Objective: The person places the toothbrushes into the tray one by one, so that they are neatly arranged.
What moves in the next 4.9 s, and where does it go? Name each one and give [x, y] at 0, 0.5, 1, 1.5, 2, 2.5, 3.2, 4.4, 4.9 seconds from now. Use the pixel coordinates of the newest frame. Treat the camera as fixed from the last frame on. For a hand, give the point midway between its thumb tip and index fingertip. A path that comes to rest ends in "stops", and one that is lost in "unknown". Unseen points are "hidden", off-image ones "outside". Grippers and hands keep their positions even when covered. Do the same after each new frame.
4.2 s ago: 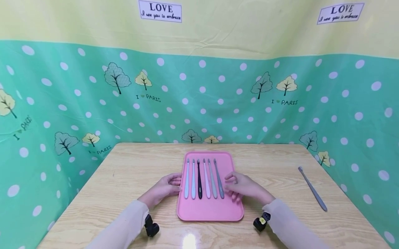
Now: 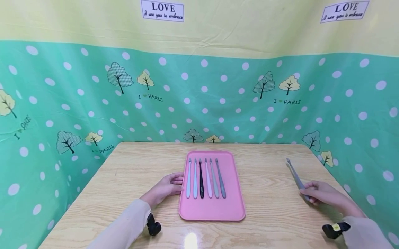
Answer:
gray toothbrush: [298, 180] [287, 178] [267, 177] [248, 177] [236, 177] [228, 179] [228, 179] [228, 178] hidden
right hand: [302, 192] [289, 189] [268, 189] [250, 188] [235, 189] [229, 191] [228, 189] [227, 186] unknown

